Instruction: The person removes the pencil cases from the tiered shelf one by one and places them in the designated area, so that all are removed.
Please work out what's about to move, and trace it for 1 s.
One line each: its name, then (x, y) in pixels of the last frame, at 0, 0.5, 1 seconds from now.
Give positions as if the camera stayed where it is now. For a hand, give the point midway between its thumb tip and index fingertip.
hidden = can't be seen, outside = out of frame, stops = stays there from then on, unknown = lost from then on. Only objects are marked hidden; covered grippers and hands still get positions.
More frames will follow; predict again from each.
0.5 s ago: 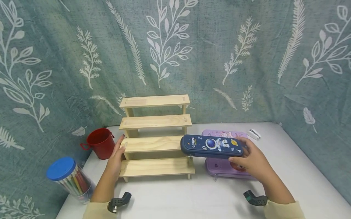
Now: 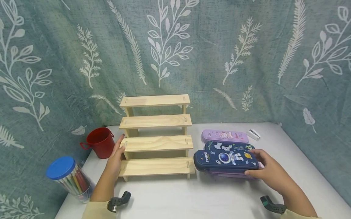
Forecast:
navy astronaut pencil case: (226, 161) (240, 178) (239, 184)
right hand: (248, 158) (261, 174) (262, 180)

